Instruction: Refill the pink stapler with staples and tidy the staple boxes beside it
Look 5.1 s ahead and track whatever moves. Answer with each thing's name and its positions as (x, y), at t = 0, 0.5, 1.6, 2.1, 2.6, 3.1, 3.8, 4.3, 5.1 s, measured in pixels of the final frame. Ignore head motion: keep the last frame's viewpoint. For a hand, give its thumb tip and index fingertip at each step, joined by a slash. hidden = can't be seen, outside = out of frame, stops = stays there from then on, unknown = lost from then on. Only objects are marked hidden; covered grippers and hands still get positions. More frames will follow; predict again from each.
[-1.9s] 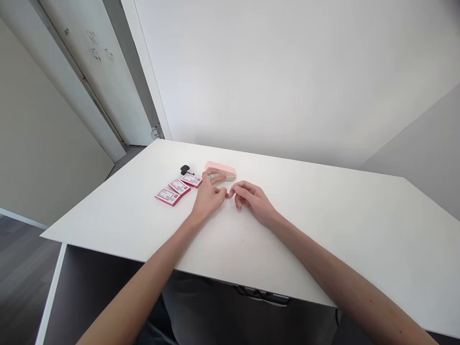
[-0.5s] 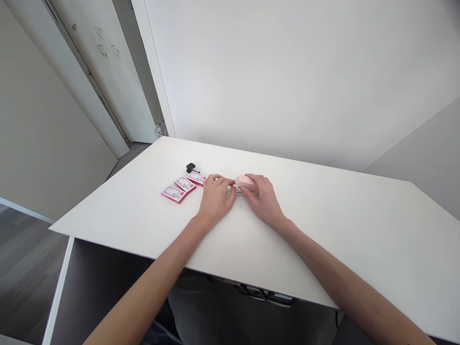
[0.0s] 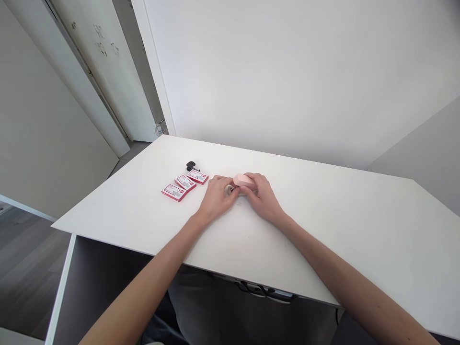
pink stapler: (242, 184) (241, 185) (245, 184) (253, 186) (251, 187) (245, 186) (248, 184) (246, 183) (252, 184)
red and white staple box: (198, 176) (198, 176) (198, 176) (198, 176) (198, 176) (200, 176) (203, 175) (207, 160) (244, 176)
left hand: (239, 188)/(240, 192) (241, 188)/(238, 194) (247, 195)/(239, 198) (245, 198)/(240, 191) (238, 190)/(235, 183) (211, 171)/(212, 163) (209, 178)/(199, 168) (207, 165)/(201, 157) (239, 185)/(230, 169)
right hand: (243, 187)/(241, 180) (242, 188)/(242, 181) (248, 179)/(244, 176) (273, 164)/(261, 172) (281, 171)/(284, 170) (263, 177)/(258, 176) (253, 183)/(249, 174) (256, 182)/(252, 174) (246, 180)/(243, 176)

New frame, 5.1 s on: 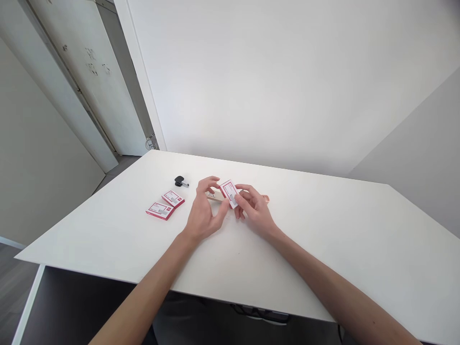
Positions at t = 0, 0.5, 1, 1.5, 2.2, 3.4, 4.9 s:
red and white staple box: (230, 193) (228, 200) (226, 200) (226, 201) (217, 192) (214, 197) (220, 196)
left hand: (228, 200)/(219, 185) (226, 191)/(221, 190) (224, 189)/(221, 189) (221, 186)/(220, 194) (208, 181)/(210, 190) (208, 180)/(208, 193) (214, 183)/(220, 180)
right hand: (235, 195)/(233, 190) (232, 201)/(227, 198) (232, 201)/(226, 199) (232, 201)/(225, 198) (230, 205)/(226, 195) (221, 214)/(224, 218) (226, 206)/(225, 217)

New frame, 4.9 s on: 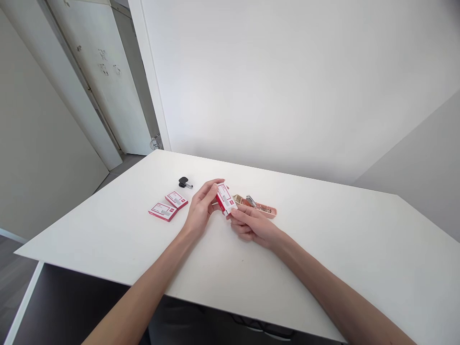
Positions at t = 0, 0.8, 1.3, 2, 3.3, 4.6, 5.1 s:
red and white staple box: (225, 198) (197, 193) (189, 194) stops
strip of metal staples: hidden (231, 205) (221, 200) (248, 196) (250, 191) (247, 193) hidden
left hand: (220, 184)/(225, 182) (191, 186)/(195, 180) (209, 199)/(223, 187) (221, 207)/(227, 199) stops
right hand: (231, 209)/(229, 221) (229, 210)/(233, 217) (242, 204)/(230, 205) (259, 187)/(254, 188) (256, 186)/(256, 186) (254, 194)/(247, 193) (253, 195)/(244, 194)

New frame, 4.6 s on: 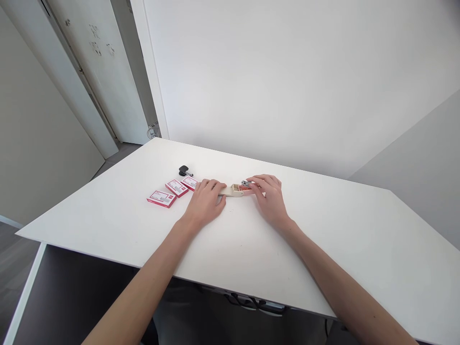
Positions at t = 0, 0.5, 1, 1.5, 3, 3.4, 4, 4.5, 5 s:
red and white staple box: (190, 182) (190, 182) (190, 182) (190, 182) (189, 182) (209, 187) (232, 200) stops
red and white staple box: (162, 198) (162, 198) (162, 198) (162, 198) (162, 198) (162, 198) (162, 198) (162, 198) (175, 190)
left hand: (223, 196)/(228, 189) (224, 196)/(228, 188) (225, 196)/(227, 189) (227, 197)/(229, 183) (221, 191)/(217, 178) (221, 193)/(221, 176) (231, 210)/(239, 188) (209, 187)/(199, 171) (213, 192)/(211, 176)
right hand: (253, 184)/(246, 183) (253, 184)/(244, 184) (267, 176)/(267, 171) (271, 171)/(269, 165) (246, 191)/(245, 171) (246, 186)/(248, 170) (249, 183)/(247, 176) stops

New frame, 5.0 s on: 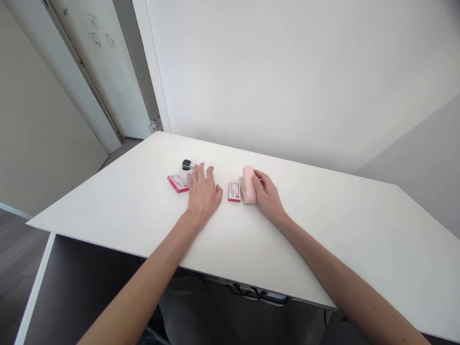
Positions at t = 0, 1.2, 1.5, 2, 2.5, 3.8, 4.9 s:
red and white staple box: hidden (218, 177) (223, 176) (238, 189) stops
red and white staple box: (178, 183) hidden hidden (198, 185) (198, 185) (217, 185) (225, 193)
left hand: (215, 185)/(213, 170) (218, 182)/(215, 172) (223, 181)/(220, 169) (248, 206)/(241, 189) (248, 207)/(238, 181) (212, 181)/(218, 172) (221, 182)/(225, 179)

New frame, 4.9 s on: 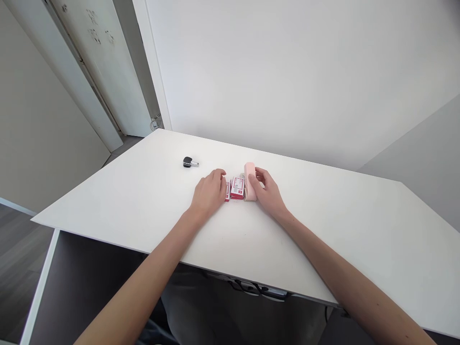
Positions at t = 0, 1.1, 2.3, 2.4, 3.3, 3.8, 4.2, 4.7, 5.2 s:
red and white staple box: (226, 190) (214, 183) (240, 181) stops
left hand: (222, 179)/(225, 176) (225, 178)/(214, 178) (238, 172)/(230, 168) (241, 175)/(232, 170) (242, 201)/(233, 164) (243, 197)/(235, 165) (241, 191)/(237, 165) (243, 196)/(238, 165) (237, 183)/(231, 167)

